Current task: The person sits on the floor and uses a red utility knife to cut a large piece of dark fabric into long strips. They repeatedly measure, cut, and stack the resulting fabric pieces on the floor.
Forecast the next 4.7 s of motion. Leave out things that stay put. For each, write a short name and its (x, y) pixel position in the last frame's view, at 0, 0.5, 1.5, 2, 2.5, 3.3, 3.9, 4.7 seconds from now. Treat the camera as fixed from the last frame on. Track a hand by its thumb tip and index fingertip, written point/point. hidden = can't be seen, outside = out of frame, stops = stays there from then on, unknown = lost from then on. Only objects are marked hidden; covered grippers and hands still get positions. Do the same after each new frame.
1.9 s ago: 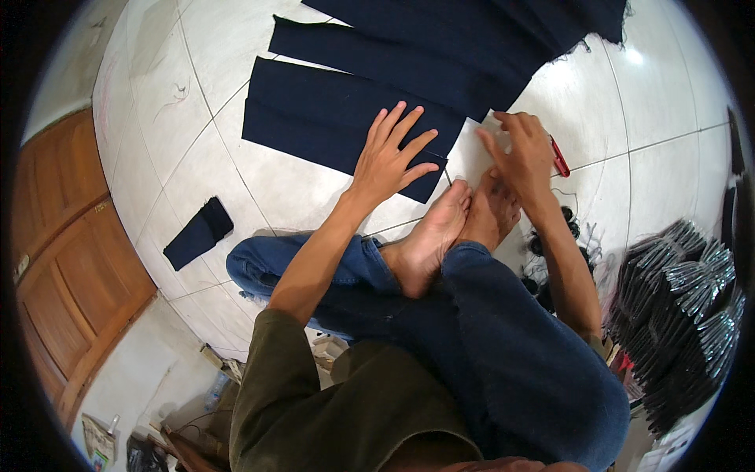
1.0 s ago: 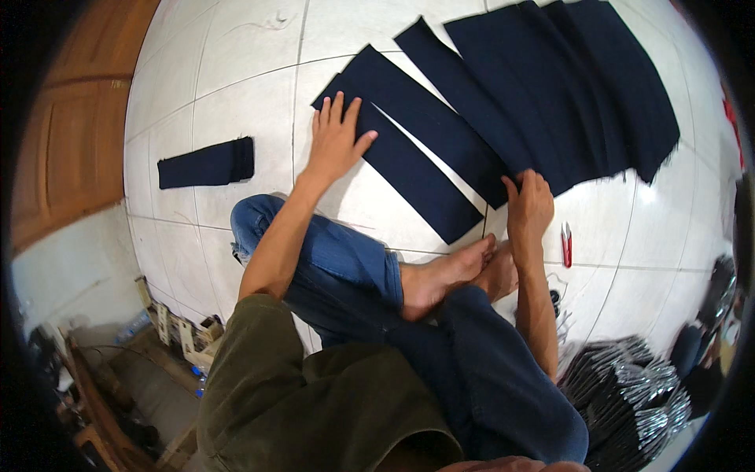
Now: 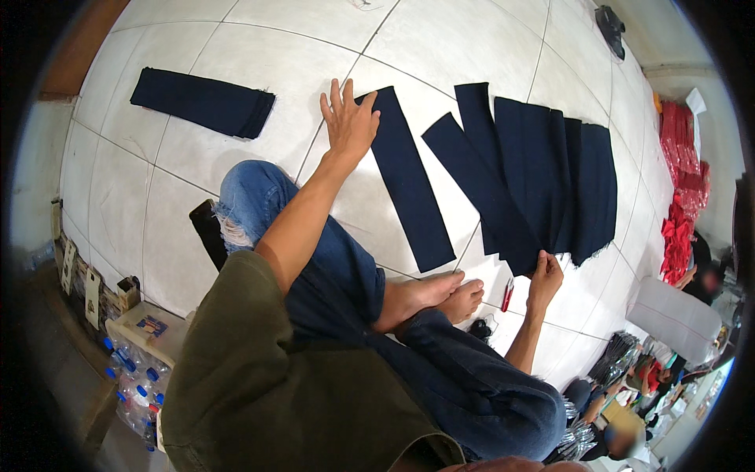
dark navy fabric strip: (484, 189) (486, 205) (405, 180) (415, 196) (415, 196) hidden hidden hidden
dark navy fabric strip: (485, 144) (485, 144) (485, 144) (475, 170) (459, 188) (409, 180) (409, 174) (317, 74)
left hand: (376, 111)/(374, 91) (448, 132)/(440, 120) (374, 86)/(369, 65) (447, 191)/(438, 188) (431, 103)/(433, 109) (368, 95)/(356, 90) (367, 128)/(350, 109) (228, 42)/(217, 25)
right hand: (542, 252)/(538, 253) (529, 264)/(530, 263) (492, 246)/(502, 245) (483, 243)/(492, 249) (488, 271)/(488, 266) (449, 261)/(453, 259) (433, 253)/(451, 241) (408, 145)/(425, 136)

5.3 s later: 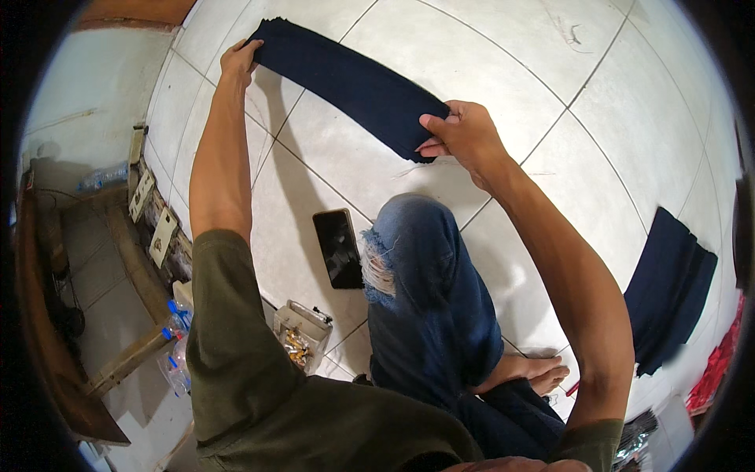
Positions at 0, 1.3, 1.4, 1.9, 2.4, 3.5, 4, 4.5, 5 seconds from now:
dark navy fabric strip: (353, 85) (439, 134) stops
large dark navy fabric sheet: (669, 289) (651, 354) (644, 367) stops
red thread snips: (572, 388) (572, 388) (572, 388) (584, 376) (629, 360) (604, 365) (600, 369) (573, 393) (561, 417)
left hand: (266, 40)/(255, 39) (602, 248)/(625, 218) (601, 253)/(622, 231) (578, 337)/(584, 334) (607, 338)/(602, 333) (606, 354)/(598, 352) (608, 359)/(600, 355) (568, 353)/(587, 343) (590, 358)/(601, 353)
right hand: (424, 121)/(430, 120) (537, 355)/(558, 343) (555, 362)/(573, 357) (581, 371)/(590, 371) (626, 359)/(628, 356) (601, 366)/(604, 367) (598, 363)/(606, 359) (578, 384)/(577, 377) (560, 409)/(560, 414)

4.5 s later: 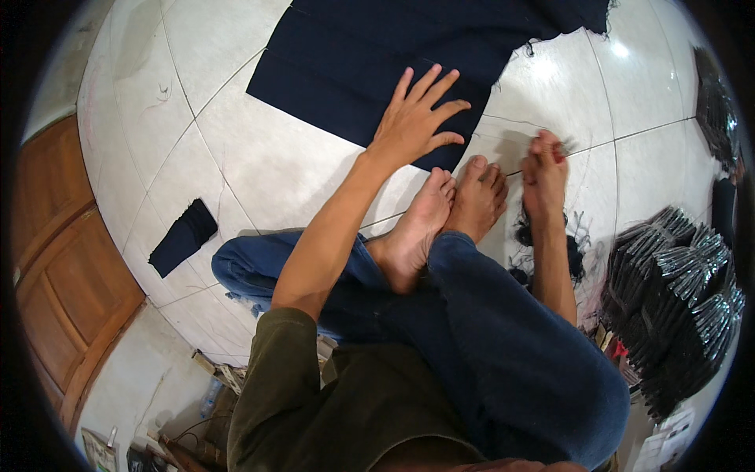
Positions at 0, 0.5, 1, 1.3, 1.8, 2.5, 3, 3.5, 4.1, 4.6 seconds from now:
red thread snips: (558, 151) (601, 182) (565, 145) (551, 129) (541, 121) (590, 148) (579, 161) (585, 148) (569, 149) hidden
left hand: (464, 143)/(465, 108) (489, 112)/(489, 91) (495, 122)/(492, 113) (493, 117)/(488, 113) (499, 144)/(493, 133) (537, 169)/(541, 149) (531, 167)/(543, 139) (485, 138)/(487, 90) (492, 120)/(498, 96) (503, 130)/(510, 85)
right hand: (544, 139)/(538, 134) (584, 179)/(596, 180) (551, 137)/(566, 134) (535, 115)/(535, 120) (521, 112)/(513, 117) (575, 138)/(566, 137) (577, 143)/(570, 144) (571, 136)/(567, 138) (564, 143)/(570, 145) (520, 125)/(524, 128)

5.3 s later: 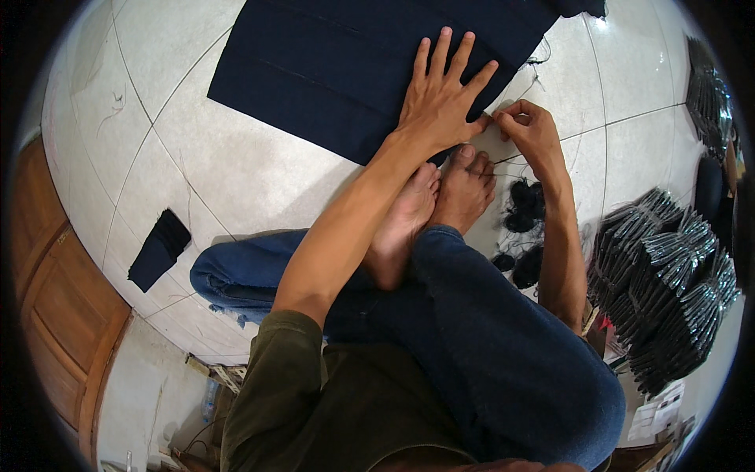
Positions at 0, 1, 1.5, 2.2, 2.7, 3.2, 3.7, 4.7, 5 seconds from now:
red thread snips: hidden hidden hidden (556, 147) (556, 147) (556, 147) (533, 133) (516, 150) (516, 150)
left hand: (484, 120)/(498, 68) (473, 128)/(492, 67) (477, 103)/(492, 72) (482, 75)/(498, 77) (489, 78)/(482, 64) (484, 102)/(492, 67) (472, 112)/(502, 66) (466, 91)/(493, 63) (490, 86)/(503, 86)
right hand: (497, 114)/(500, 118) (492, 115)/(491, 119) (534, 123)/(539, 122) (541, 115)/(546, 115) (478, 112)/(485, 117) (548, 134)/(559, 129) (524, 128)/(532, 124) (533, 146)/(540, 157) (503, 120)/(505, 124)

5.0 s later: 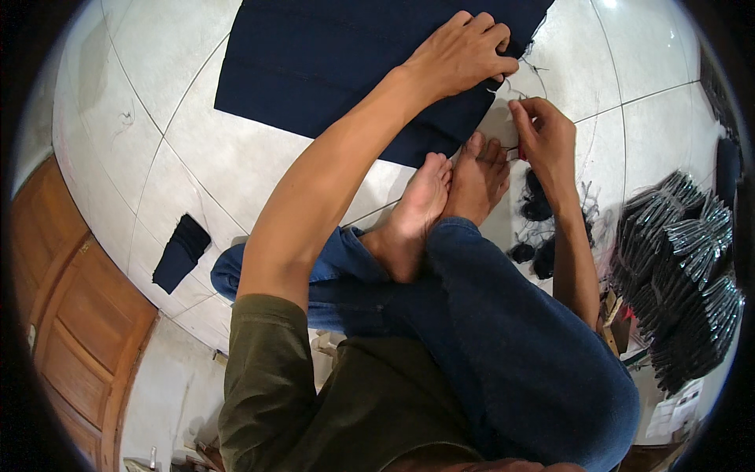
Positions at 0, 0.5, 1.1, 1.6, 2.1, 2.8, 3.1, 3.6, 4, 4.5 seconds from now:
red thread snips: (521, 144) (528, 130) (533, 118) (509, 107) (486, 97) (471, 90) (472, 88) (501, 97) (538, 116) (574, 139)
left hand: (495, 69)/(508, 68) (493, 70)/(492, 47) (463, 108)/(467, 32) (475, 93)/(465, 31) unknown
right hand: (511, 104)/(515, 107) (492, 101)/(507, 96) (535, 128)/(548, 114) (517, 110)/(515, 110) (497, 99)/(497, 104) (482, 93)/(481, 103) (478, 89)/(478, 97) (511, 100)/(514, 97) (528, 110)/(534, 103) (473, 75)/(475, 79)

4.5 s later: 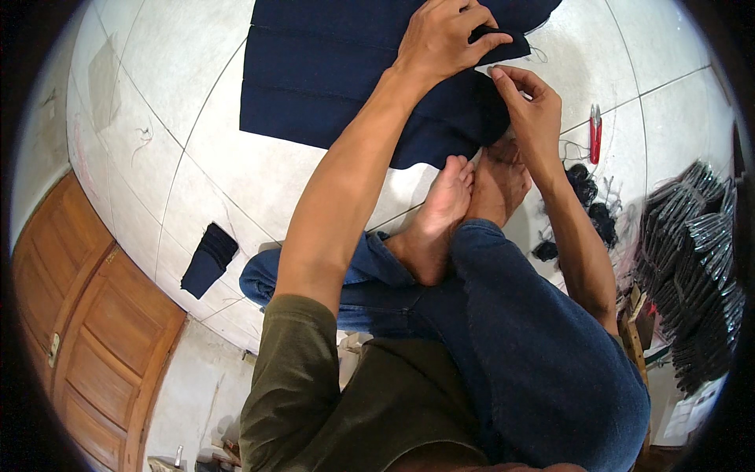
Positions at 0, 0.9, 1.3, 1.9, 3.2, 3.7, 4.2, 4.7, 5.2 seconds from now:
large dark navy fabric sheet: (375, 53) (365, 57) (365, 55) (369, 49) (388, 64) stops
left hand: (507, 34)/(488, 24) (506, 28)/(486, 19) (506, 26)/(486, 18) (506, 32)/(492, 14) (449, 52)/(461, 21) (468, 68)/(496, 55) (474, 70)/(496, 55) (518, 81)/(527, 64) (503, 128)/(517, 119)
right hand: (491, 75)/(493, 78) (491, 64)/(490, 67) (505, 70)/(499, 73) (527, 75)/(522, 73) (542, 192)/(542, 186) (527, 114)/(528, 105) (627, 165)/(629, 163) (640, 107)/(642, 107) (596, 129)/(610, 118)

